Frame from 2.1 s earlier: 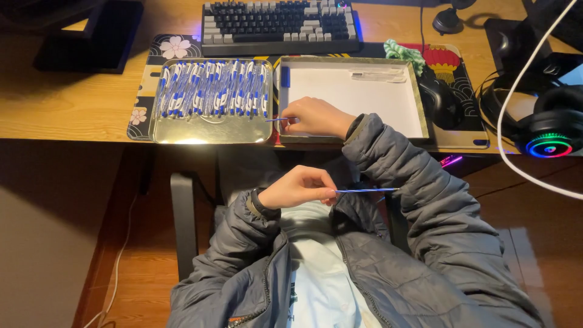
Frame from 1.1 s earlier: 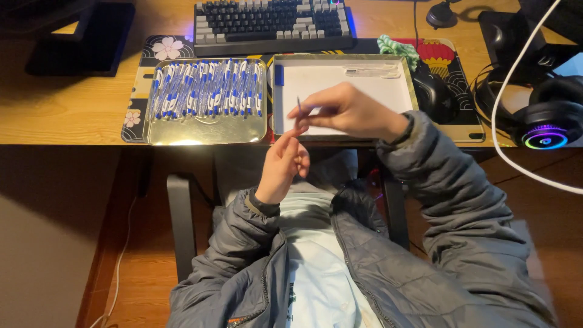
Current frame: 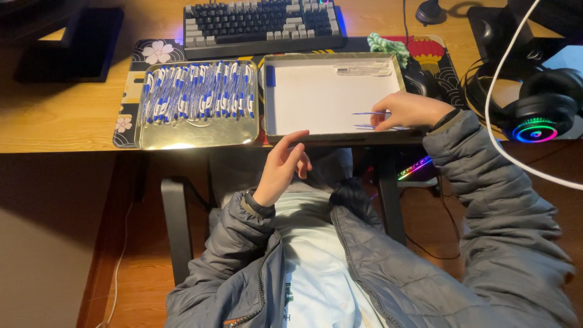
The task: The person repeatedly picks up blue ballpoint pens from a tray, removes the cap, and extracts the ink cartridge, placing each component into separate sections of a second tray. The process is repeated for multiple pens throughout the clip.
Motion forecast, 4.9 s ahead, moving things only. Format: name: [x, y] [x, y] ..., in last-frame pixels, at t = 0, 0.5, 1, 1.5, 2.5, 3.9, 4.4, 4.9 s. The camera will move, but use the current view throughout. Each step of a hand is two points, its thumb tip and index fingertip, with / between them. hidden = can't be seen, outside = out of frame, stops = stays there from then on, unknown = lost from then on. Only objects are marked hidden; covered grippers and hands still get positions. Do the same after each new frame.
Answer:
thin blue ink cartridge: [372, 113] [369, 118] [380, 101] [433, 62] [388, 139] [339, 158] [327, 166] [326, 166]
clear ballpoint pen barrel: [147, 97] [147, 97] [147, 97] [149, 91] [326, 145] [305, 138] [297, 134] [298, 135]
blue pen cap: hidden hidden hidden [152, 68] [352, 139] [287, 128] [275, 122] [277, 125]
left hand: [301, 146]/[308, 130] [280, 138]/[288, 127] [189, 110]/[190, 103] [155, 106]/[153, 108] [299, 153]/[297, 144] [296, 138]/[296, 125] [290, 135]/[286, 128] [292, 136]/[287, 128]
right hand: [375, 132]/[373, 126] [373, 136]/[375, 131] [377, 112]/[377, 114] [423, 68]/[418, 65] [357, 146]/[360, 121] [310, 147]/[303, 142] [304, 149]/[298, 143] [305, 149]/[298, 143]

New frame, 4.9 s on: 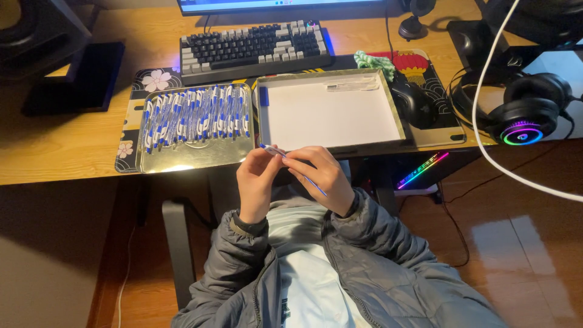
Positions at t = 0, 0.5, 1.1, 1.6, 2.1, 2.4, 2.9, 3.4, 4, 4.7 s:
thin blue ink cartridge: [312, 183] [325, 158] [314, 165] [328, 163] [327, 145] [302, 115] [267, 105] [261, 100] [259, 98] [268, 87]
clear ballpoint pen barrel: [281, 155] [294, 169] [296, 168] [305, 179] [312, 185] [313, 189] [313, 195] [315, 197] [314, 198] [297, 183]
blue pen cap: [263, 146] [276, 154] [299, 161] [309, 166] [315, 126] [296, 96] [271, 92] [270, 96] [266, 95] [264, 95]
left hand: [279, 156]/[274, 147] [294, 165]/[290, 155] [303, 171]/[294, 167] [313, 177]/[313, 169] [316, 186]/[320, 176] [316, 190]/[320, 182] [320, 195]/[322, 191] [321, 198]/[325, 193] [321, 196]/[323, 192] [284, 166]/[292, 155]
right hand: [291, 168]/[283, 163] [295, 163]/[294, 158] [297, 166]/[294, 159] [306, 160]/[305, 157] [315, 147]/[312, 137] [301, 117]/[296, 110] [277, 107]/[274, 102] [273, 108]/[276, 99] [268, 104]/[270, 95] [257, 92]/[269, 114]

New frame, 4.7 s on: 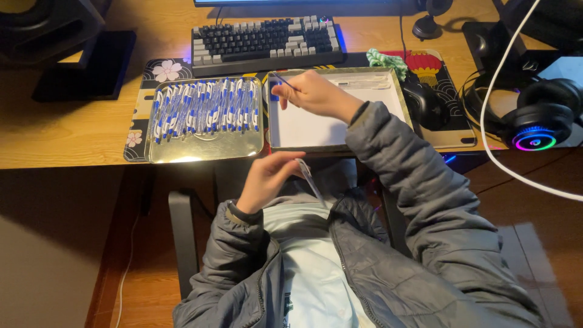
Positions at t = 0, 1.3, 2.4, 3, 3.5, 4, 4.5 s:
thin blue ink cartridge: [285, 82] [359, 26] [354, 94] [352, 89] [349, 85] [356, 65] [324, 91]
clear ballpoint pen barrel: [312, 181] [364, 73] [358, 98] [358, 95] [357, 89] [366, 94] [366, 94]
blue ink cartridge: hidden [299, 144] [310, 145] [312, 145] [312, 143] [311, 135] [312, 134]
right hand: [273, 87]/[284, 109] [355, 56]/[346, 50] [354, 105]/[356, 101] [360, 95]/[362, 95] [361, 87]/[360, 84] [353, 68]/[351, 68] [312, 98]/[310, 92]

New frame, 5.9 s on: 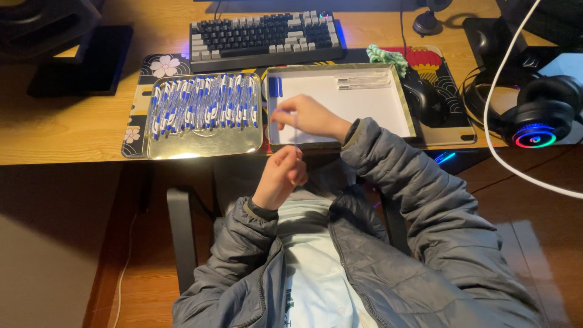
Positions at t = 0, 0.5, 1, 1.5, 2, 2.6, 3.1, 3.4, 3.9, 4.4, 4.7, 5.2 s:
thin blue ink cartridge: [284, 112] [295, 115] [363, 106] [370, 121] [365, 129] [411, 73] [426, 80] [421, 80] [426, 80] [412, 85] [368, 131] [315, 164]
blue ink cartridge: [296, 132] [299, 130] [368, 119] [377, 133] [385, 138] hidden hidden hidden hidden hidden hidden hidden
clear ballpoint pen barrel: hidden hidden hidden hidden hidden hidden hidden [206, 112] [203, 123] [194, 128] [232, 134] [290, 159]
left hand: [296, 152]/[303, 156] [292, 153]/[305, 144] [303, 157]/[307, 152] [300, 157]/[306, 149] [306, 156]/[309, 148] [216, 131]/[212, 124] [212, 130]/[211, 132] [210, 132]/[209, 136] [205, 137]/[199, 136] [190, 128]/[187, 129] [219, 134]/[220, 127] [269, 147]/[271, 143]
right hand: [273, 116]/[276, 128] [290, 135]/[282, 132] [367, 122]/[368, 117] [374, 137]/[376, 133] [369, 135]/[374, 140] [404, 80]/[403, 82] [420, 79]/[418, 78] [417, 86]/[417, 82] [421, 85]/[420, 82] [406, 88]/[398, 93] [353, 125]/[344, 123] [304, 172]/[306, 170]

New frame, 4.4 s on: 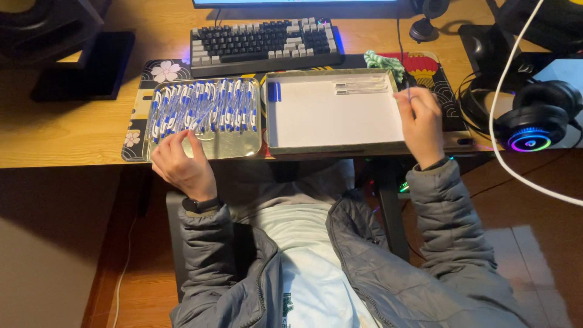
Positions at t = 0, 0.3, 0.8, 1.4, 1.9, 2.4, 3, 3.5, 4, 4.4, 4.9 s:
thin blue ink cartridge: [408, 91] [365, 136] [313, 169] [328, 158] [335, 163] [327, 172] [337, 157] [353, 143] [348, 158] [389, 147] [357, 155]
clear ballpoint pen barrel: [194, 133] [231, 139] [288, 163] [291, 153] [304, 156] [294, 151] [304, 165] [305, 169] [310, 169] [322, 169] [311, 170]
blue pen cap: hidden hidden hidden [294, 138] [279, 139] [273, 137] [295, 146] [308, 151] [319, 163] [349, 148] [327, 166]
left hand: [190, 133]/[187, 134] [218, 139]/[219, 132] [268, 152]/[270, 147] [295, 153]/[291, 148] [292, 150]/[291, 138] [290, 149]/[287, 139] [307, 161]/[303, 150] [316, 166]/[306, 158] [321, 170]/[311, 165] [327, 178]/[326, 167] [320, 172]/[324, 169]
right hand: [402, 93]/[394, 98] [350, 130]/[341, 128] [302, 176]/[304, 174] [318, 151]/[306, 159] [315, 155]/[306, 153] [310, 163]/[304, 159] [321, 155]/[310, 157] [341, 147]/[326, 145] [322, 158]/[320, 153] [360, 141]/[353, 141] [328, 159]/[324, 155]

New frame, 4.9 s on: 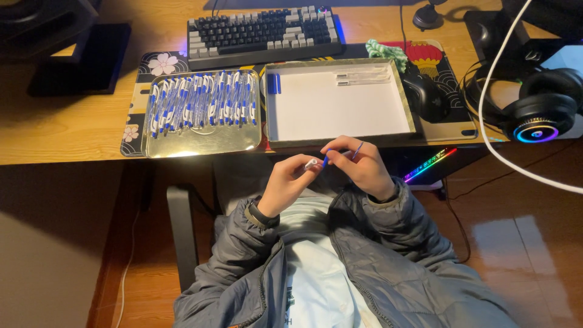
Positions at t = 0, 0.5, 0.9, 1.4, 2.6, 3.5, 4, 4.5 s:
thin blue ink cartridge: [357, 149] [352, 152] [337, 147] [302, 78] [277, 84] [281, 82] [306, 118] [294, 151]
clear ballpoint pen barrel: [310, 165] [307, 169] [290, 156] [269, 147] [274, 154] [277, 152] [268, 162] [249, 155]
blue pen cap: [326, 160] [322, 162] [311, 153] [292, 87] [283, 89] [278, 87] stops
left hand: [319, 167]/[323, 164] [315, 170]/[319, 161] [301, 157]/[303, 150] [278, 146]/[274, 134] [286, 152]/[278, 133] [281, 150]/[285, 150] [255, 147]/[277, 150] [211, 148]/[237, 143]
right hand: [328, 153]/[324, 149] [323, 156]/[322, 151] [322, 154]/[319, 147] [304, 92]/[305, 90] [287, 99]/[298, 96] [282, 97]/[294, 93] [286, 122]/[284, 118] [282, 163]/[278, 158]

